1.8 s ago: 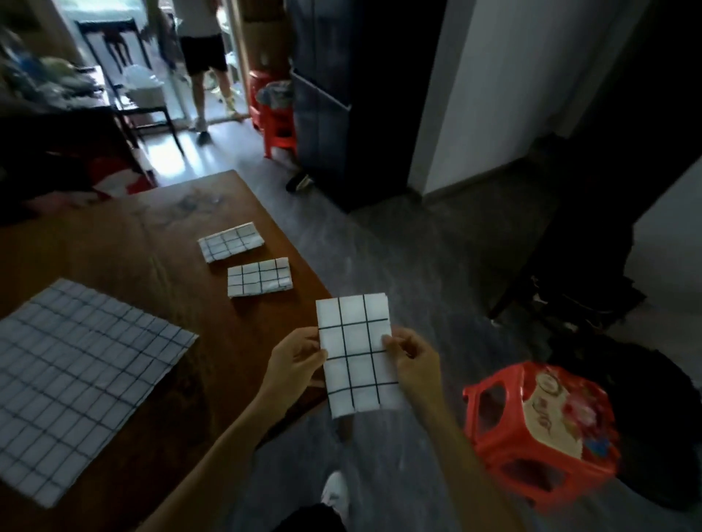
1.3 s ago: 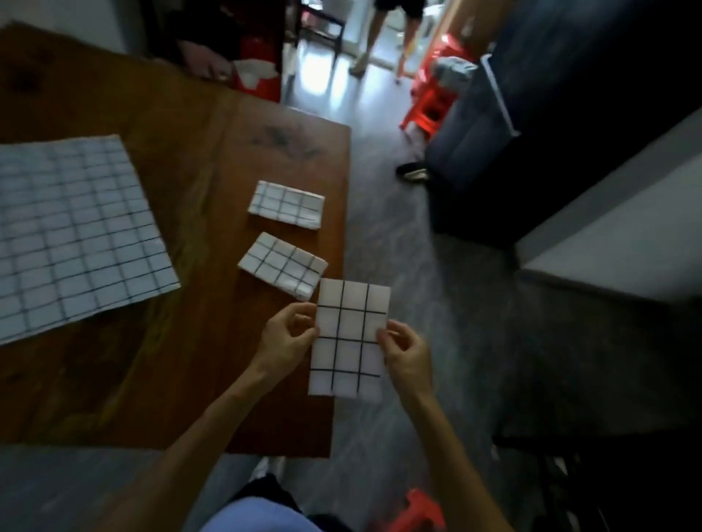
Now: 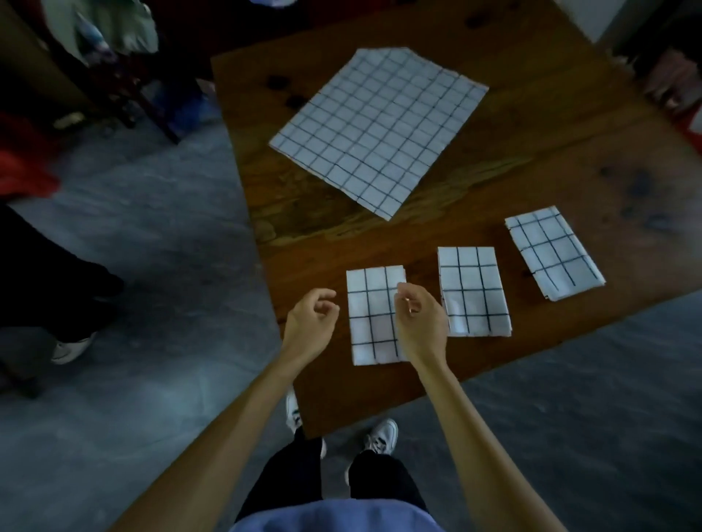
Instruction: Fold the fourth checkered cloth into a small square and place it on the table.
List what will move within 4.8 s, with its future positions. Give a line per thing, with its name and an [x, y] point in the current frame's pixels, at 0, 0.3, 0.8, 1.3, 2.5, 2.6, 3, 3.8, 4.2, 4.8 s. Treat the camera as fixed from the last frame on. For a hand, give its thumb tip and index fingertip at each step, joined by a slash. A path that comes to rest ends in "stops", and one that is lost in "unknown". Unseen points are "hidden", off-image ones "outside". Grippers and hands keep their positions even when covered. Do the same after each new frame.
white checkered cloth: [381, 126] [381, 126] [381, 126] [381, 126] [381, 126] [381, 126] [381, 126] [373, 117] [364, 77] [307, 56]
left hand: [335, 303]/[336, 291] [269, 232]/[277, 226] [93, 78]/[103, 68] outside outside outside [335, 8]/[353, 13] [355, 11]/[368, 13] outside outside
right hand: [398, 295]/[399, 283] [335, 226]/[336, 214] [159, 85]/[173, 75] outside outside outside outside [355, 3]/[371, 7] outside outside

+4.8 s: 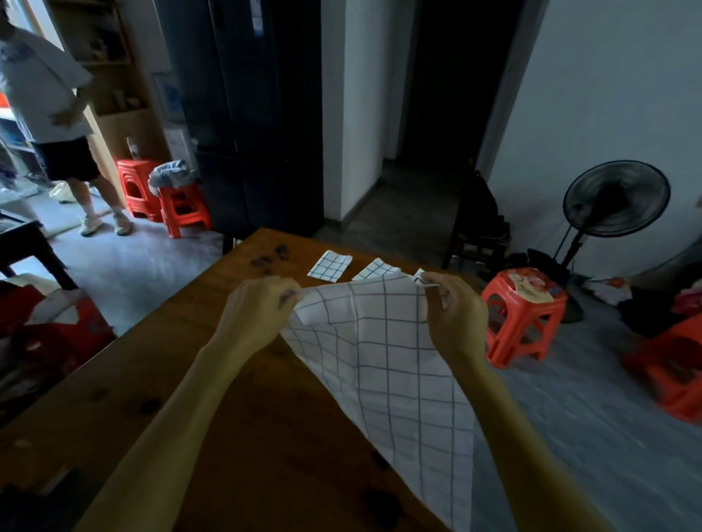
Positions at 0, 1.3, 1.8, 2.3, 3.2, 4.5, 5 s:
white checkered cloth: [389, 367] hidden [352, 415] [347, 438] [339, 502] [340, 505] [341, 528]

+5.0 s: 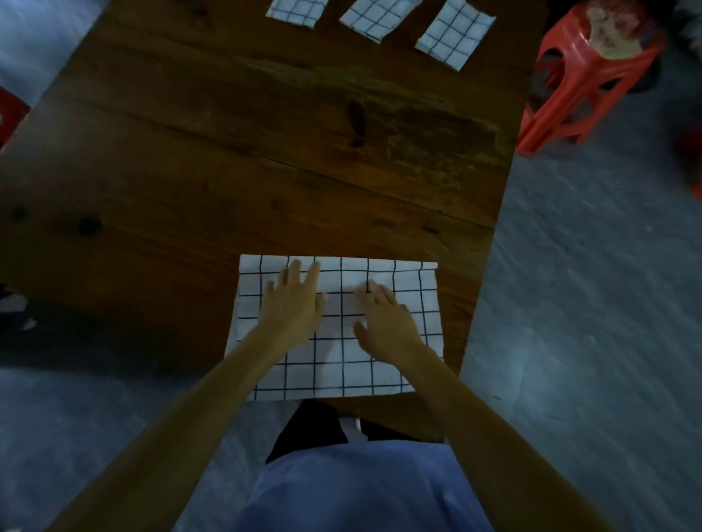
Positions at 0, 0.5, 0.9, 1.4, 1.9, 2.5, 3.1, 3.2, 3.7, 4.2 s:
white checkered cloth: [338, 327] [338, 327] [338, 327] [330, 323] [326, 298] [318, 279] stops
left hand: [324, 292]/[316, 259] [315, 303]/[310, 270] [322, 278]/[311, 245] [312, 261]/[313, 249] [319, 229]/[326, 230] [316, 243]/[321, 209] [320, 246]/[313, 213] [318, 249]/[311, 214] [295, 232]/[284, 202] [300, 232]/[288, 201]
right hand: [355, 320]/[356, 283] [343, 289]/[355, 256] [338, 276]/[355, 247] [354, 261]/[355, 260] [348, 234]/[348, 240] [338, 243]/[342, 220] [328, 253]/[338, 230] [325, 250]/[336, 228] [394, 260]/[415, 241] [393, 258]/[414, 240]

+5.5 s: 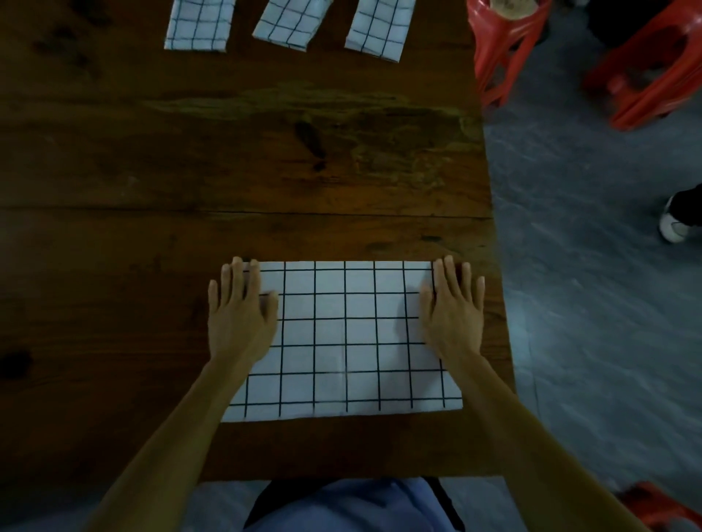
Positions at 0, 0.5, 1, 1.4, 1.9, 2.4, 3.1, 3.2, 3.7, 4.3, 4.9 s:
white checkered cloth: [344, 339] [344, 339] [344, 339] [344, 339] [339, 362] [367, 327] hidden hidden hidden hidden hidden
left hand: [272, 290]/[251, 261] [276, 291]/[257, 259] [336, 278]/[329, 253] [337, 281]/[339, 269] [339, 290]/[343, 273] [341, 210]/[348, 199] [361, 53]/outside [366, 35]/outside [378, 68]/[392, 44] outside unknown
right hand: [427, 285]/[444, 261] [403, 287]/[410, 261] [366, 282]/[367, 253] [361, 294]/[358, 261] [352, 286]/[357, 287] [364, 230]/[381, 250] outside/[382, 1] outside outside unknown

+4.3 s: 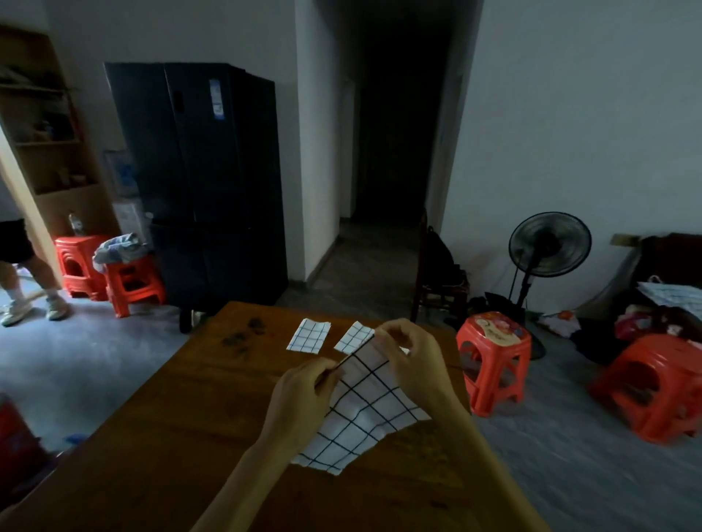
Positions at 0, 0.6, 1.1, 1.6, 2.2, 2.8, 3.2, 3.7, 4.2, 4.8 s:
white checkered cloth: [356, 408] [346, 357] [371, 363] [418, 370] [403, 339] [414, 362] [430, 361] [443, 355] [445, 358] [431, 353]
left hand: [341, 374]/[345, 373] [356, 313]/[362, 311] [342, 323]/[347, 324] [408, 346]/[404, 322] [368, 311]/[370, 320] [374, 323]/[377, 321] [369, 303]/[371, 297] [427, 324]/[434, 309] [433, 325]/[437, 324] [414, 329]/[418, 327]
right hand: [378, 331]/[374, 332] [379, 324]/[366, 314] [396, 324]/[391, 326] [412, 332]/[406, 336] [451, 323]/[443, 328] [432, 338]/[421, 341] [450, 328]/[438, 331] [455, 320]/[439, 311] [449, 321]/[439, 313] [454, 311]/[449, 306]

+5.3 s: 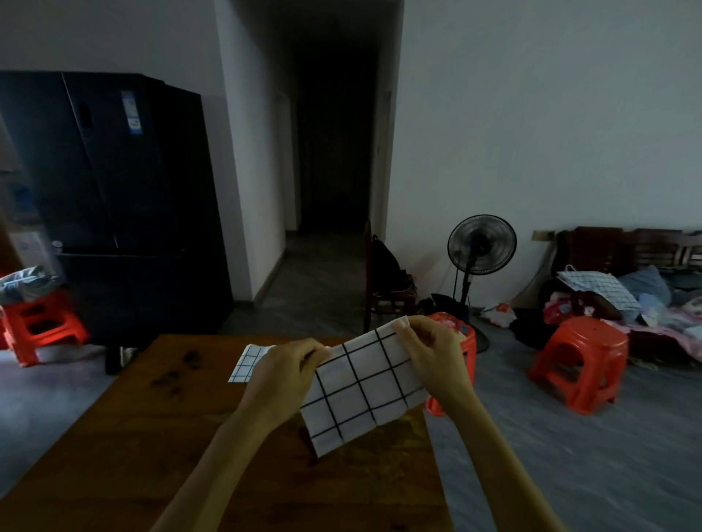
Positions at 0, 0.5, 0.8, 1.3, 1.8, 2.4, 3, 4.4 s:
white checkered cloth: [362, 386] [353, 405] [358, 407] [354, 409] [353, 421] [332, 405] [333, 429] outside
left hand: [324, 355]/[329, 353] [357, 357]/[363, 356] [328, 386]/[336, 379] [338, 377]/[340, 353] [323, 400]/[333, 391] [304, 385]/[308, 380] [324, 384]/[329, 379] outside
right hand: [399, 321]/[390, 327] [361, 342]/[357, 348] [377, 338]/[371, 342] [364, 355]/[358, 360] [373, 360]/[370, 362] [374, 378]/[361, 360] [359, 389]/[351, 392] outside

